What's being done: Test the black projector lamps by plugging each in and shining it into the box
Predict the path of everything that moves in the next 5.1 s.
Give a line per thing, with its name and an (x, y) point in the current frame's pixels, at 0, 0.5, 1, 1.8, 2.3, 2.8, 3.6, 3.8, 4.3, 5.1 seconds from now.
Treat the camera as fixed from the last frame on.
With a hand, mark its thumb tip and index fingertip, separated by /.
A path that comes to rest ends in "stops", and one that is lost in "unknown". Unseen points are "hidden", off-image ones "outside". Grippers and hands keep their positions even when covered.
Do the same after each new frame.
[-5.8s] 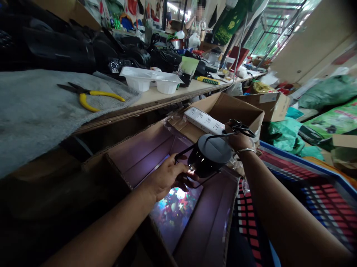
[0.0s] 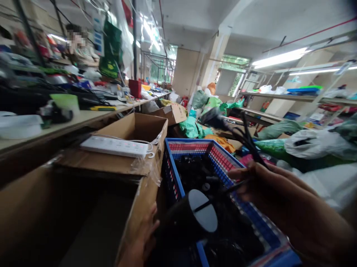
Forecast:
black projector lamp: (187, 219) (89, 219) (94, 210) (96, 226) (85, 211) (73, 206) (85, 190) (90, 188) (92, 186) (99, 172)
right hand: (250, 167)/(236, 166) (85, 238)/(119, 183) (86, 223)/(116, 193) (134, 182)/(142, 162) (121, 184)/(124, 171) (124, 185)/(122, 174) (131, 143)/(133, 142) (132, 141)/(129, 139) (129, 141)/(127, 140) (124, 142)/(129, 142)

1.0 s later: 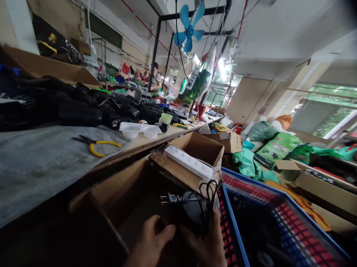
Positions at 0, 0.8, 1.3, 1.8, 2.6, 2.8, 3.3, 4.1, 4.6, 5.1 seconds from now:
black projector lamp: (189, 215) (194, 232) (189, 213) (183, 204) (174, 190) (174, 190) (175, 189) (180, 179) stops
left hand: (176, 220)/(170, 220) (175, 231)/(173, 223) (169, 213)/(169, 212) (165, 208)/(166, 209) (161, 195)/(155, 196) (162, 192)/(156, 193) (163, 192)/(159, 192) (168, 188)/(164, 185) stops
right hand: (185, 223)/(202, 209) (220, 208)/(221, 190) (205, 203)/(204, 190) (215, 207)/(205, 193) (204, 163)/(204, 162) (202, 161)/(200, 158) (199, 160)/(199, 159) (196, 160)/(199, 161) stops

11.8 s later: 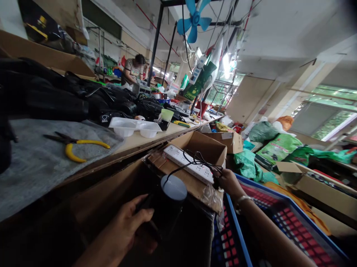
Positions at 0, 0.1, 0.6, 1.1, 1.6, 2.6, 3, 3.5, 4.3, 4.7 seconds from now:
black projector lamp: (168, 202) (170, 201) (172, 202) (178, 184) (177, 185) (179, 185) stops
left hand: (155, 207)/(152, 197) (156, 206)/(152, 196) (156, 206)/(153, 196) (164, 204)/(166, 185) (162, 204)/(166, 187) (162, 203)/(165, 188) (162, 206)/(165, 188) (162, 205)/(165, 192) stops
right hand: (211, 172)/(213, 177) (204, 168)/(207, 170) (204, 166)/(197, 163) (200, 168)/(197, 163) (198, 168)/(197, 164) (199, 167)/(197, 163) (200, 169)/(197, 163) stops

